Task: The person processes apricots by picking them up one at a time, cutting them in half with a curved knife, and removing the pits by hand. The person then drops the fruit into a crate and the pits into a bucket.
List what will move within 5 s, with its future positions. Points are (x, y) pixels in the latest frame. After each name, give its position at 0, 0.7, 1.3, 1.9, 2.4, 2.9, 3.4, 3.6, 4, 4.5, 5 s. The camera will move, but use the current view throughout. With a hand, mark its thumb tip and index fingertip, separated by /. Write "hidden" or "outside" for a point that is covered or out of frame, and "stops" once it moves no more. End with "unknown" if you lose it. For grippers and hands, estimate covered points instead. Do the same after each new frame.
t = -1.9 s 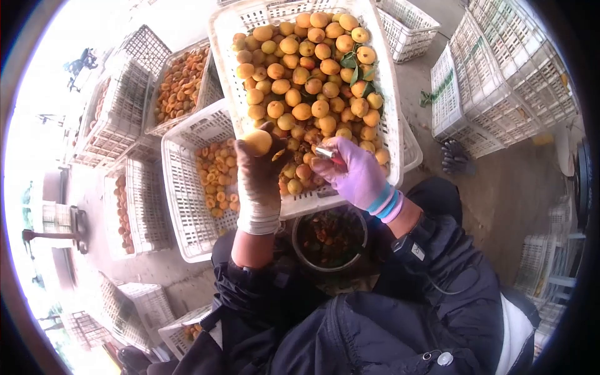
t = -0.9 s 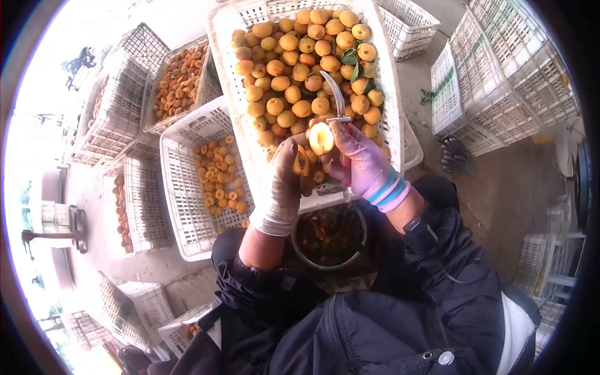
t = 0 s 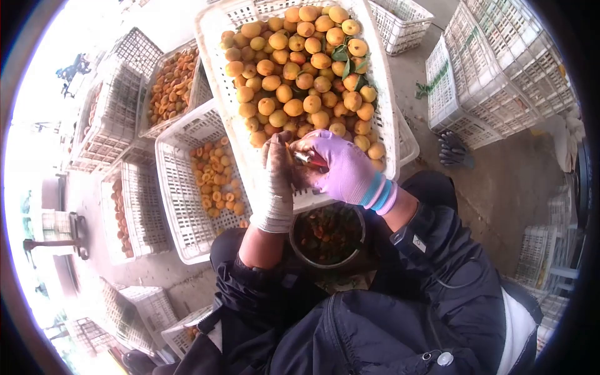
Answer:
curved knife with red handle: (304, 157) (290, 147) (384, 91) (344, 113) (283, 149) (292, 152) (304, 154) (306, 151) (302, 152) (316, 144) (308, 140)
yellow-orange apricot: (293, 156) (286, 168) hidden hidden hidden hidden hidden hidden hidden hidden hidden
yellow-orange apricot: hidden hidden hidden (298, 123) (261, 138) (268, 142) (277, 135) (279, 133) (283, 137) (250, 136) (302, 150)
left hand: (275, 132)/(290, 133) (271, 146)/(290, 137) (319, 147)/(306, 128) (299, 126)/(290, 104) (273, 144)/(248, 118) (284, 152)/(257, 122) (268, 135)/(275, 111) (295, 135)/(274, 107) (283, 134)/(285, 121) (224, 135)/(256, 116) (292, 139)/(302, 125)
right hand: (302, 166)/(299, 139) (287, 161)/(285, 137) (374, 92)/(363, 97) (347, 124)/(340, 132) (286, 156)/(297, 157) (295, 158)/(305, 158) (308, 161)/(316, 152) (309, 158)/(318, 153) (306, 161)/(313, 150) (311, 158)/(319, 145) (303, 153)/(308, 131)

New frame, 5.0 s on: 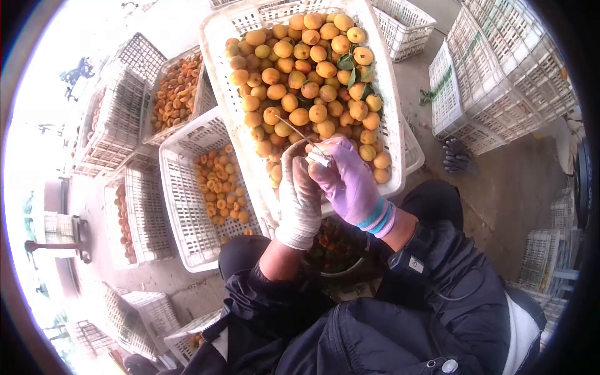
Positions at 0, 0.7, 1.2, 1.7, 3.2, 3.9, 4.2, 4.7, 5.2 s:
curved knife with red handle: (316, 153) (338, 124) (330, 137) (344, 120) (365, 125) (306, 169) (315, 168) (318, 171) (312, 170)
yellow-orange apricot: (309, 162) (310, 159) (320, 155) (322, 151) hidden hidden hidden hidden hidden
yellow-orange apricot: hidden hidden hidden hidden (325, 147) (278, 155) (286, 156) (295, 155) (288, 153)
left hand: (300, 152)/(309, 136) (277, 144)/(310, 142) (312, 145)/(332, 151) (327, 166)/(326, 159) (335, 156)/(314, 130) (289, 157)/(277, 131) (299, 159)/(284, 131) (285, 150)/(290, 127) (283, 151)/(283, 132)
right hand: (311, 166)/(316, 144) (334, 145)/(315, 135) (319, 157)/(314, 144) (332, 133)/(323, 132) (370, 137)/(361, 144) (306, 174)/(319, 172) (314, 174)/(326, 170) stops

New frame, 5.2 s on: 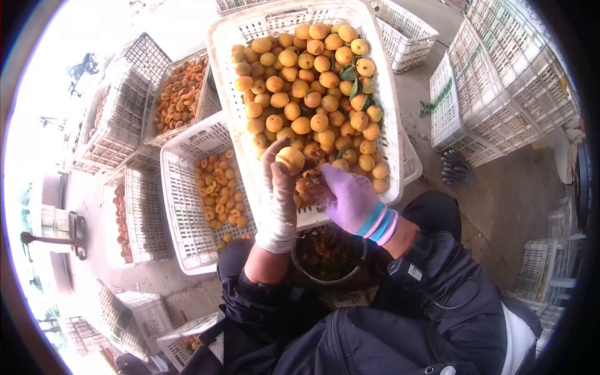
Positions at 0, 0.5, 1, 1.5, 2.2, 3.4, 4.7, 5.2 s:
curved knife with red handle: (312, 177) (309, 182) (332, 152) (324, 174) (332, 161) (330, 152) (335, 140) (312, 160)
yellow-orange apricot: (290, 160) (278, 160) (302, 166) (318, 182) (316, 176) (321, 168) (314, 164) (300, 172)
left hand: (286, 157)/(285, 139) (254, 158)/(298, 145) (297, 163)/(300, 141) (310, 162)/(324, 155) (308, 168)/(313, 152) (313, 159)/(328, 153) (316, 171)/(314, 162) (286, 151)/(314, 151)
right hand: (314, 183)/(324, 175) (316, 189)/(324, 180) (320, 170)/(323, 147) (316, 179)/(322, 160) (317, 173)/(324, 172) (319, 177)/(314, 160) (329, 147)/(323, 151) (304, 173)/(300, 145)

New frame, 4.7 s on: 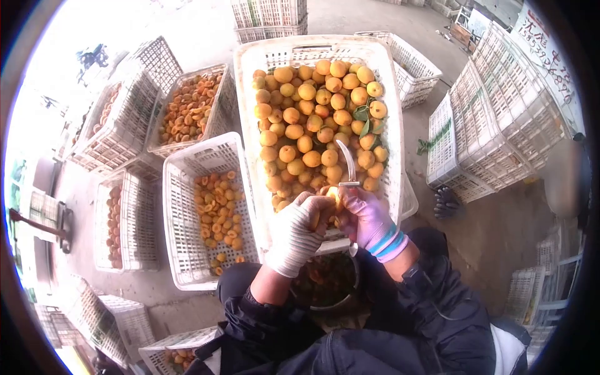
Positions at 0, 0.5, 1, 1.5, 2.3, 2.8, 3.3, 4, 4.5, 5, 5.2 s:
curved knife with red handle: (351, 179) (330, 196) (395, 153) (399, 157) (330, 215) (338, 197) (342, 198) (336, 204) (366, 176) (340, 205) (372, 172)
yellow-orange apricot: (330, 199) (318, 206) (197, 199) hidden hidden hidden hidden hidden hidden hidden hidden
yellow-orange apricot: hidden hidden hidden (270, 139) (303, 196) (319, 181) (325, 184) (321, 189) (307, 183) (337, 207) (345, 200)
left hand: (330, 205)/(331, 198) (309, 185)/(330, 187) (204, 185)/(177, 167) (290, 161)/(290, 140) (315, 201)/(298, 161) (333, 189)/(316, 159) (319, 179)/(319, 166) (312, 180)/(329, 173) (299, 178)/(309, 170) (320, 182)/(338, 180) (326, 182)/(349, 186)
right hand: (346, 185)/(339, 188) (322, 207)/(320, 181) (380, 158)/(373, 152) (404, 156)/(387, 159) (339, 222)/(340, 210) (345, 205)/(352, 200) (344, 203)/(350, 198) (340, 212)/(344, 200) (355, 193)/(356, 178) (339, 212)/(344, 191) (367, 185)/(354, 179)

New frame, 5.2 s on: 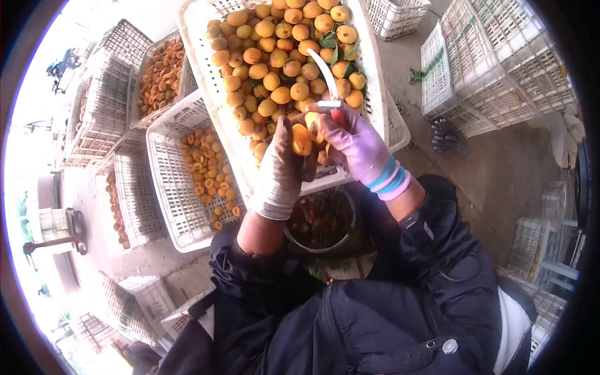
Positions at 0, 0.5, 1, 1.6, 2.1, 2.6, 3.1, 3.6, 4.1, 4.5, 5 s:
curved knife with red handle: (332, 99) (330, 100) (348, 90) (347, 92) (385, 70) (327, 109) (305, 120) (304, 137) (299, 137) (294, 135) (288, 140)
yellow-orange apricot: (307, 135) (306, 143) (325, 113) (208, 148) hidden hidden hidden hidden hidden hidden hidden
yellow-orange apricot: hidden hidden hidden hidden (296, 86) (295, 111) (272, 120) (277, 118) (275, 123) (271, 122) (253, 123)
left hand: (280, 117)/(314, 119) (283, 120)/(314, 137) (314, 139)/(304, 136) (219, 133)/(195, 121) (296, 96)/(308, 79) (279, 101)/(284, 89) (278, 121)/(269, 98) (288, 121)/(271, 96) (261, 116)/(267, 100) (272, 121)/(264, 99) (229, 117)/(273, 106)
right hand: (325, 114)/(313, 110) (322, 118)/(309, 111) (333, 106)/(323, 98) (337, 112)/(331, 99) (378, 76)/(367, 80) (331, 117)/(327, 127) (308, 131)/(309, 129) (308, 144)/(319, 138) (301, 144)/(310, 137) (299, 141)/(308, 138) (291, 148)/(301, 140)

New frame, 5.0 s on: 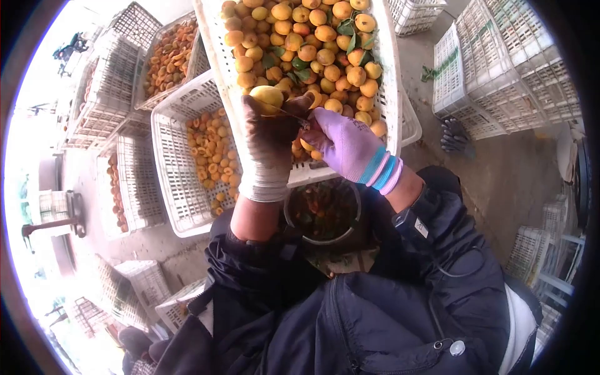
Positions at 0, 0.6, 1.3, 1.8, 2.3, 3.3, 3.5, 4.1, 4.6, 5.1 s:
curved knife with red handle: (302, 121) (319, 96) (345, 74) (332, 83) (328, 91) (349, 68) (310, 93) (367, 62) (335, 81) (297, 110)
yellow-orange apricot: (266, 100) (307, 109) (313, 113) (313, 131) (313, 137) (297, 122) (293, 132) hidden hidden hidden
yellow-orange apricot: hidden hidden hidden hidden hidden hidden hidden hidden (295, 98) (271, 95)
left hand: (242, 92)/(288, 84) (305, 104)/(301, 81) (291, 96)/(316, 105) (301, 97)/(326, 116) (315, 106)/(331, 121) (305, 98)/(300, 99) (296, 113)/(300, 103) (321, 132)/(319, 111) (306, 99)/(291, 77) (280, 100)/(265, 72)
right hand: (306, 129)/(316, 122) (311, 114)/(312, 96) (342, 83)/(322, 81) (326, 99)/(316, 92) (316, 108)/(317, 97) (332, 76)/(325, 69) (305, 103)/(295, 98) (372, 59)/(348, 68) (343, 86)/(331, 95) (298, 114)/(308, 116)

